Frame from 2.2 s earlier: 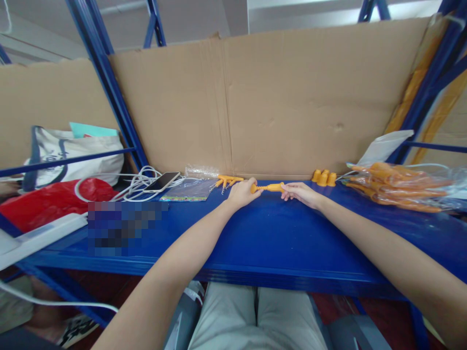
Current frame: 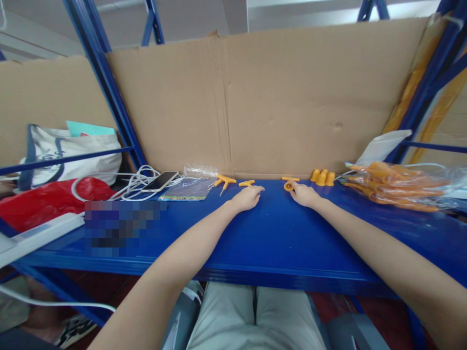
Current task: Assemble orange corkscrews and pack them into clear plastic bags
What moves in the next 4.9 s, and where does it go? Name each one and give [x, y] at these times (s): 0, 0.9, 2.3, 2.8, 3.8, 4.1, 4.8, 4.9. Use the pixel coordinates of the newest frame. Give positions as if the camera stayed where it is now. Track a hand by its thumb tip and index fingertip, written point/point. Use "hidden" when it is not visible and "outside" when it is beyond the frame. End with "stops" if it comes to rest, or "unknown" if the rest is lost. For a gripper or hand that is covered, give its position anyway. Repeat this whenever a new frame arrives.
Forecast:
orange T-handle corkscrew: [248, 184] [254, 192] [260, 195] [252, 196] [257, 195] [257, 192] stops
orange corkscrew sleeve: [322, 179] hidden [320, 179] [319, 178] [303, 184] [300, 178] [286, 184] [283, 184]
left hand: [258, 194]/[265, 191] [255, 195]/[254, 192] [261, 195]/[260, 195] [246, 190]/[242, 191] [250, 198]/[248, 197] [251, 195]/[250, 191] [251, 192]/[250, 188] [252, 191]/[251, 187]
right hand: [291, 190]/[288, 181] [314, 179]/[317, 169] [322, 185]/[320, 172] [318, 178]/[319, 176] [302, 188]/[303, 184] [300, 181]/[297, 174] [287, 186]/[282, 183] [284, 186]/[279, 183]

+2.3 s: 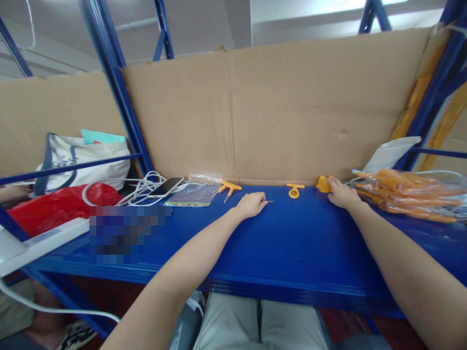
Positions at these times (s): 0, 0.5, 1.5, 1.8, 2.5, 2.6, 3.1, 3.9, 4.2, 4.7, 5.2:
orange T-handle corkscrew: [264, 201] [257, 202] [261, 202] [261, 198] [261, 195] stops
orange corkscrew sleeve: [326, 186] [325, 185] [308, 191] [305, 184] [291, 191] [288, 191] [283, 191] [281, 191] stops
left hand: [265, 201]/[264, 202] [250, 196]/[246, 198] [255, 205]/[252, 203] [256, 202]/[255, 198] [256, 198]/[255, 194] [256, 198]/[255, 193] [257, 194]/[259, 190] stops
right hand: [329, 192]/[325, 178] [324, 184]/[325, 183] [308, 195]/[308, 191] [305, 187]/[302, 180] [292, 192]/[287, 189] [289, 193]/[284, 190] [284, 194]/[276, 187] [281, 195]/[283, 189] [281, 183]/[283, 197] [282, 190]/[281, 192] [281, 187]/[280, 194]

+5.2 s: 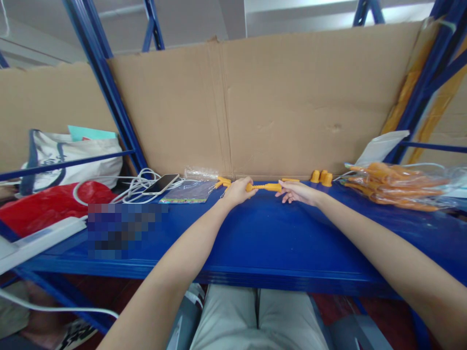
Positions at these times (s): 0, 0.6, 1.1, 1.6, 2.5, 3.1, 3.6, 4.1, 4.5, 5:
left hand: [255, 189]/[252, 186] [256, 190]/[253, 186] [256, 190]/[253, 188] [263, 191]/[259, 189] [269, 191]/[261, 191] [267, 188]/[262, 187] [267, 190]/[259, 190] [265, 189]/[260, 187] stops
right hand: [277, 182]/[276, 189] [276, 181]/[277, 189] [275, 181]/[279, 191] [281, 179]/[281, 185] [284, 177]/[282, 182] [286, 175]/[286, 186] [282, 175]/[282, 186] [285, 175]/[283, 186] stops

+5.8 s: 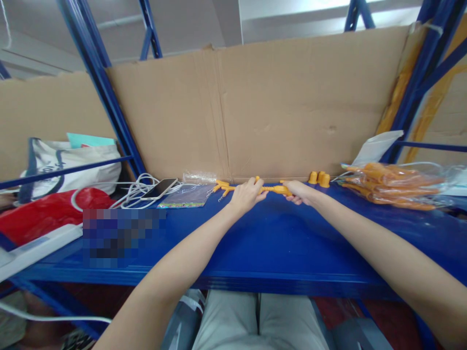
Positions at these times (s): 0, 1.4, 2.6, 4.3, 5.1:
orange T-handle corkscrew: [263, 188] [281, 181] stops
orange T-handle corkscrew: [228, 190] [229, 189] [256, 195] stops
orange corkscrew sleeve: [325, 181] [325, 181] [325, 181] [323, 178] [314, 183]
left hand: [265, 191]/[260, 186] [239, 195]/[236, 195] [251, 198]/[252, 191] stops
right hand: [281, 184]/[280, 193] [283, 190]/[282, 185] [284, 191]/[288, 185] [317, 179]/[317, 177] [312, 186]/[313, 183]

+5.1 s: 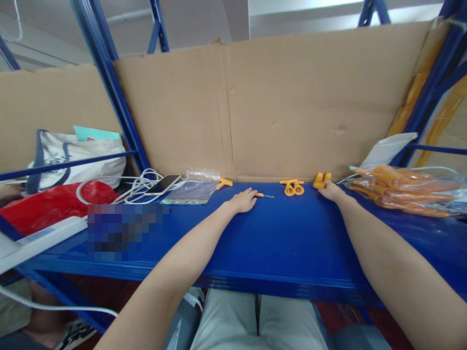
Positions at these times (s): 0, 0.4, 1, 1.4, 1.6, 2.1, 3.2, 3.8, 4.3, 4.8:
orange T-handle corkscrew: [260, 195] [259, 196] [256, 194] [257, 194] [257, 193] stops
orange corkscrew sleeve: [320, 185] [308, 184] [287, 183] [281, 188] [282, 186] [275, 187] [271, 184] [274, 189] stops
left hand: [256, 199]/[257, 192] [254, 198]/[256, 195] [249, 197]/[248, 195] [251, 196]/[249, 194] [251, 196]/[249, 194] [253, 191]/[254, 187] stops

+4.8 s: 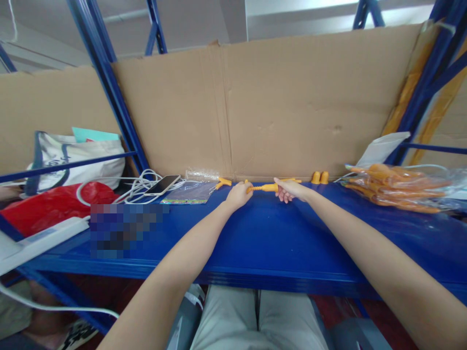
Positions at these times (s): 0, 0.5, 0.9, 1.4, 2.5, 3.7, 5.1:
orange T-handle corkscrew: [254, 189] [253, 188] [254, 189] [256, 189] [253, 188] [253, 188] [273, 181]
left hand: [250, 191]/[252, 190] [249, 190]/[251, 189] [251, 191]/[252, 190] [252, 191]/[255, 188] [249, 191]/[252, 188] [250, 191]/[252, 188] [232, 190]/[224, 188]
right hand: [272, 176]/[276, 195] [270, 187]/[273, 191] [269, 182]/[273, 187] [274, 179]/[273, 189] [271, 178]/[273, 192] [269, 183]/[269, 189] [278, 187]/[277, 184]

